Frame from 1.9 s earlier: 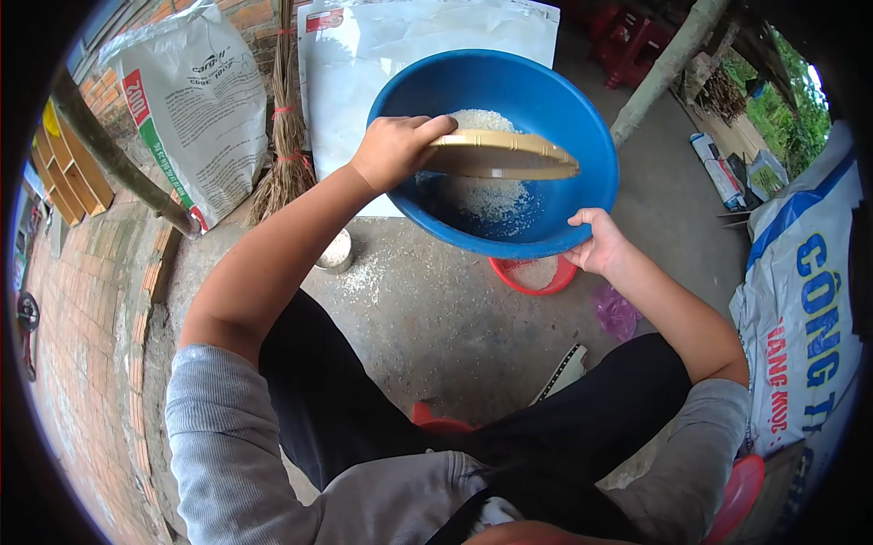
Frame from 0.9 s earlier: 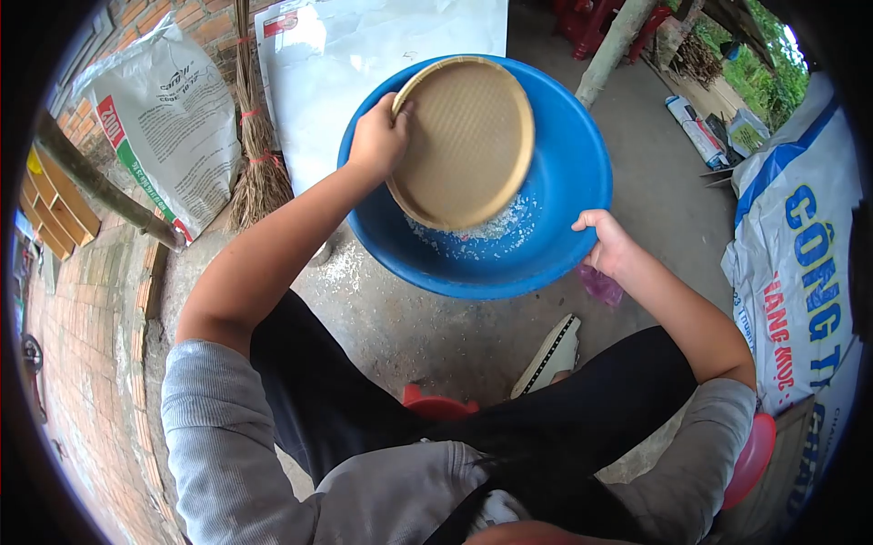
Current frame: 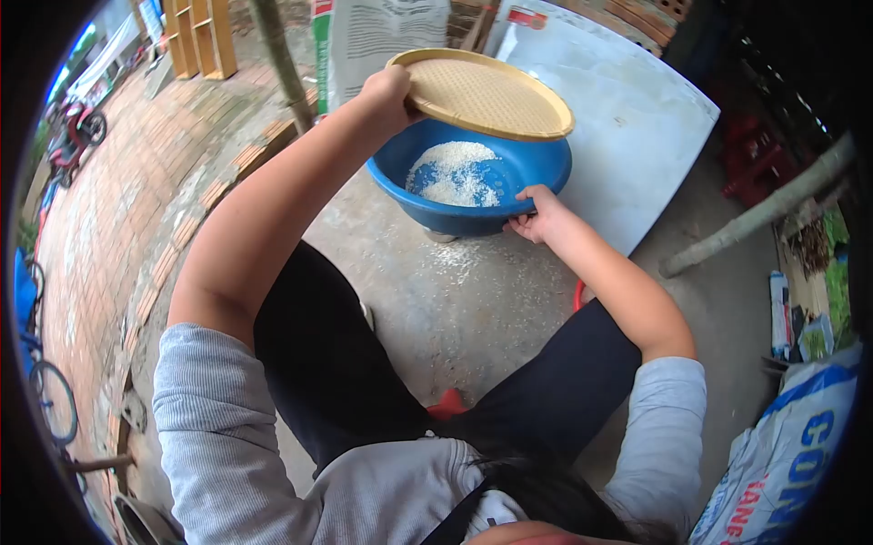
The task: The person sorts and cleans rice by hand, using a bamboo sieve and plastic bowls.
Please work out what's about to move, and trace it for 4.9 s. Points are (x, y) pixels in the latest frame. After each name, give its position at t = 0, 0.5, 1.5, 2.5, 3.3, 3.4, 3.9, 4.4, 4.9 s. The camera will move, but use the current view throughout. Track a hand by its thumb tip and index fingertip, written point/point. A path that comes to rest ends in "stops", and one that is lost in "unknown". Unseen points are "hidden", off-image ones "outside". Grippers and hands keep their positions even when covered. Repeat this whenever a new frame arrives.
blue plastic basin: (468, 174) (357, 204) (361, 214) stops
round bamboo sieve: (480, 94) (377, 92) (448, 130) (520, 292) (523, 305) stops
red plastic bowl: (580, 294) (580, 294) (580, 294) (615, 304) (545, 257) (539, 255) stops
left hand: (407, 76)/(415, 73) (329, 80)/(340, 77) (377, 92)/(381, 99) (466, 276)/(463, 276) (503, 260)/(502, 260) (497, 262)/(498, 260) (497, 257)/(497, 249) (502, 252)/(504, 245) (500, 250)/(502, 242)
right hand: (518, 195)/(518, 199) (394, 232)/(396, 232) (499, 162)/(475, 163) (605, 327)/(589, 327) (547, 298)/(547, 293) (544, 296)/(545, 291) (538, 291)/(540, 290) (539, 285)/(538, 284) (544, 284)/(543, 283)

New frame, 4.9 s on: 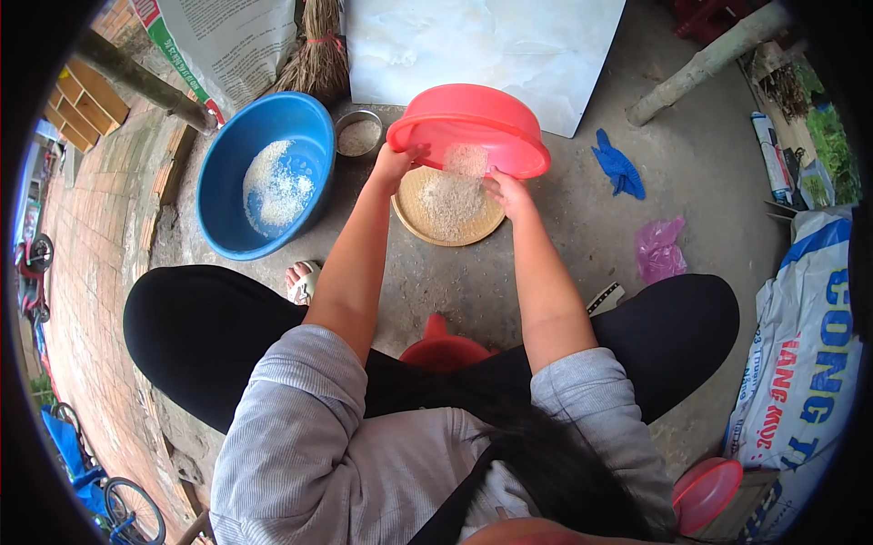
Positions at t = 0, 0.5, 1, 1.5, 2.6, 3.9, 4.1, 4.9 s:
red plastic bowl: (468, 134) (464, 120) (466, 135) (538, 151) (580, 183) stops
left hand: (422, 146)/(423, 137) (424, 152)/(425, 148) (437, 161)/(437, 168) (387, 172)/(389, 173) (394, 194)/(394, 188) (394, 186)/(396, 188) (385, 186)/(388, 187) (406, 188)/(408, 187)
right hand: (491, 167)/(491, 166) (495, 165)/(490, 166) (506, 169)/(502, 171) (564, 196)/(562, 201) (509, 202)/(511, 205) (516, 198)/(512, 191) (506, 195)/(503, 195) (524, 200)/(524, 198)

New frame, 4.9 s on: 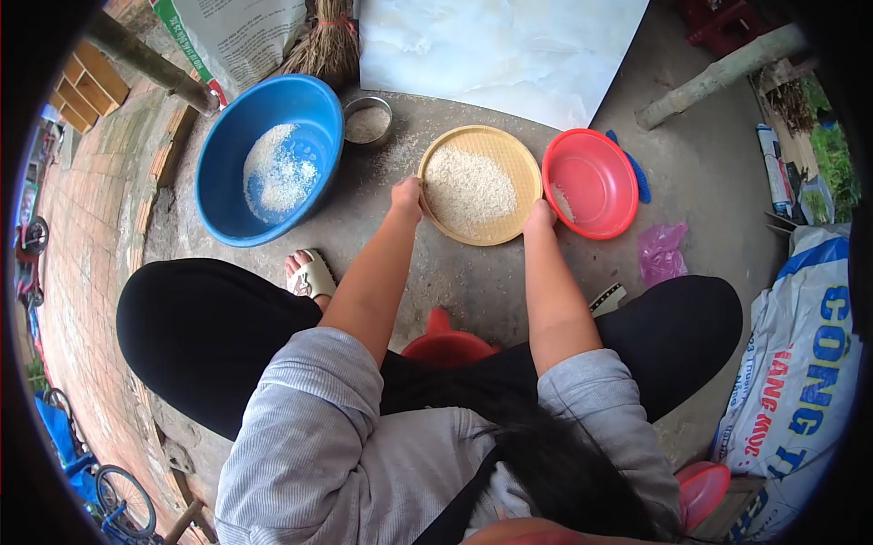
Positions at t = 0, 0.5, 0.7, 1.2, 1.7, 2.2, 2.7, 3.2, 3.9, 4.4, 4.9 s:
round bamboo sieve: (479, 185) (480, 186) (434, 183) (445, 180) (435, 178) (443, 180) (448, 175) (456, 179) (467, 169) (460, 168) (452, 173)
left hand: (414, 179)/(416, 177) (419, 180)/(421, 179) (377, 178)/(382, 173) (387, 179)/(392, 174) (376, 180)/(378, 177) (382, 180)/(382, 176) (382, 173)/(381, 173) (393, 176)/(392, 175) (403, 166)/(402, 161) (399, 164)/(397, 160) (389, 161)/(392, 159)
right hand: (533, 197)/(532, 195) (536, 197)/(535, 194) (493, 195)/(492, 195) (504, 190)/(500, 191) (490, 186)/(491, 186) (498, 187)/(496, 189) (502, 186)/(498, 185) (506, 188)/(500, 187) (512, 191)/(515, 183) (507, 190)/(510, 183) (499, 193)/(501, 186)

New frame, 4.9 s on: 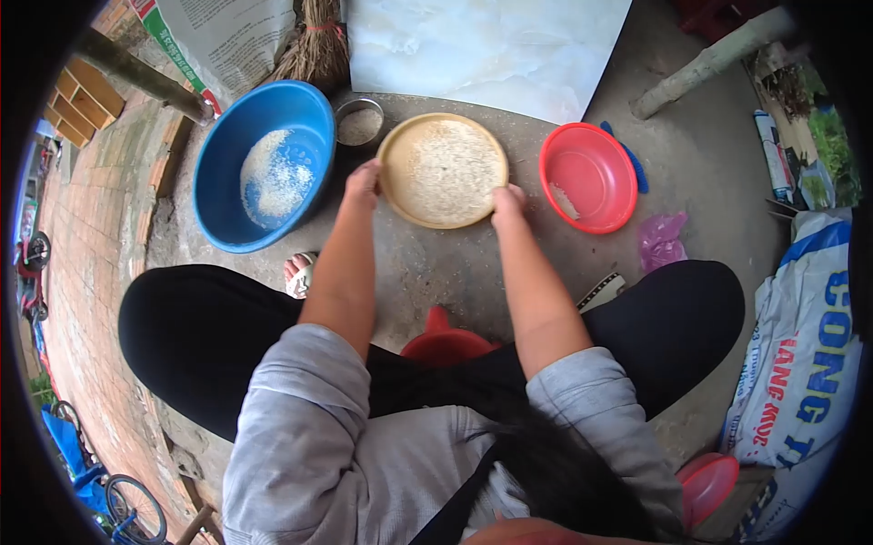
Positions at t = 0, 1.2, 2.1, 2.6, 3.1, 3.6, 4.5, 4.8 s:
round bamboo sieve: (442, 170) (434, 171) (448, 172) (464, 175) (475, 181) (472, 179) (476, 180) (467, 176)
left hand: (382, 162)/(386, 159) (373, 164)/(373, 161) (388, 168)/(389, 164) (402, 170)/(403, 164) (411, 170)/(414, 163) (412, 171)/(414, 163) (418, 170)/(418, 161) (403, 170)/(404, 162)
right hand: (494, 189)/(495, 182) (490, 179)/(495, 176) (509, 187)/(509, 183) (521, 190)/(522, 185) (516, 197)/(519, 189) (521, 199)/(525, 193) (522, 202)/(528, 195) (514, 195)/(517, 189)

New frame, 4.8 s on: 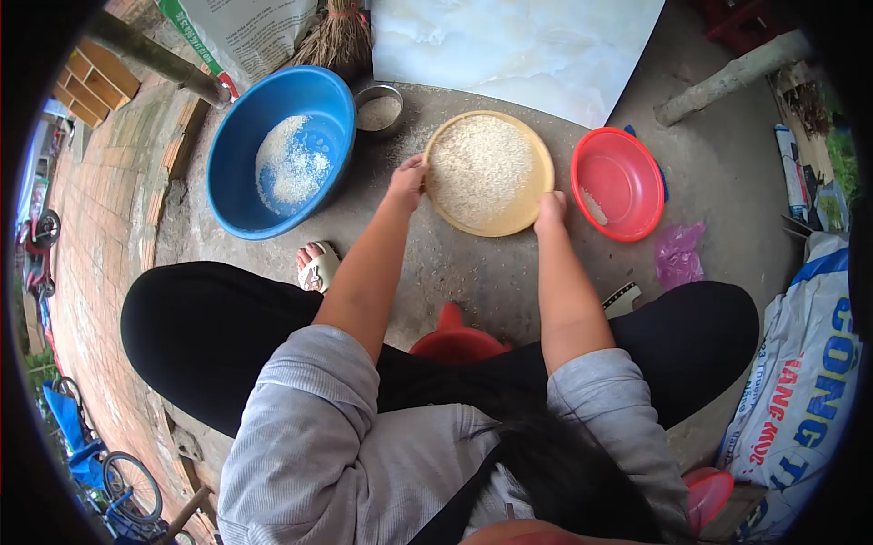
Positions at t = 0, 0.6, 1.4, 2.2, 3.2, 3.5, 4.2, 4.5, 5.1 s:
round bamboo sieve: (488, 173) (500, 175) (481, 176) (452, 177) (465, 171) (474, 173) (489, 170) (464, 174) (469, 176)
left hand: (424, 163)/(425, 155) (441, 162)/(443, 154) (422, 165)/(423, 159) (403, 166)/(405, 158) (408, 165)/(408, 159) (417, 159)/(419, 153) (431, 159)/(428, 153) (409, 164)/(410, 159) (412, 168)/(407, 155)
right hand: (535, 195)/(538, 190) (549, 201)/(553, 197) (532, 197)/(538, 197) (512, 206)/(519, 197) (518, 193)/(525, 188) (522, 207)/(529, 200) (537, 196)/(544, 191) (518, 198)/(522, 192) (524, 202)/(528, 196)

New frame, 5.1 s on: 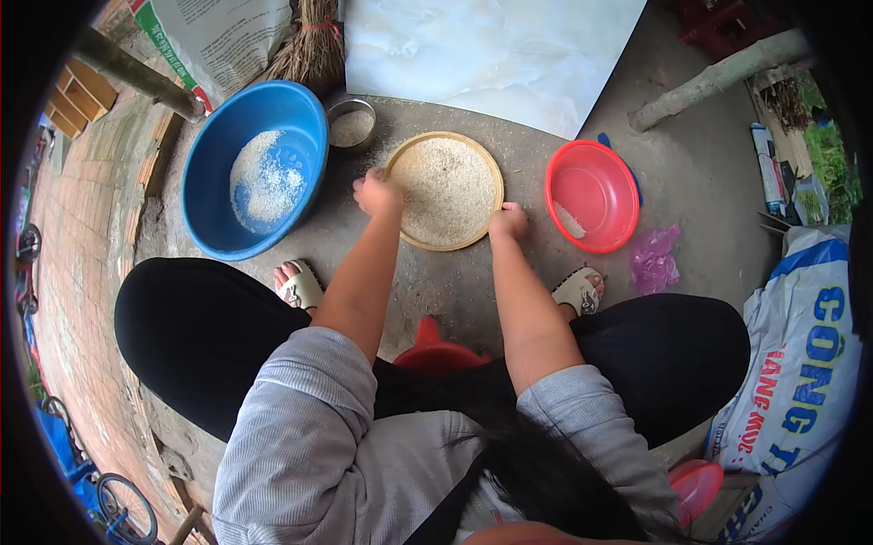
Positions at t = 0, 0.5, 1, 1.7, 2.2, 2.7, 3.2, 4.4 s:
left hand: (385, 185)/(380, 171) (443, 183)/(454, 166) (453, 191)/(459, 180) (429, 209)/(432, 202) (440, 215)/(449, 191) (445, 200)/(454, 179) (441, 186)/(438, 184) (444, 218)/(445, 199)
right hand: (498, 215)/(502, 209) (497, 209)/(501, 202) (472, 184)/(457, 190) (486, 192)/(475, 195) (472, 189)/(465, 187) (468, 193)/(462, 193) (474, 197)/(470, 197) (481, 190)/(475, 192)

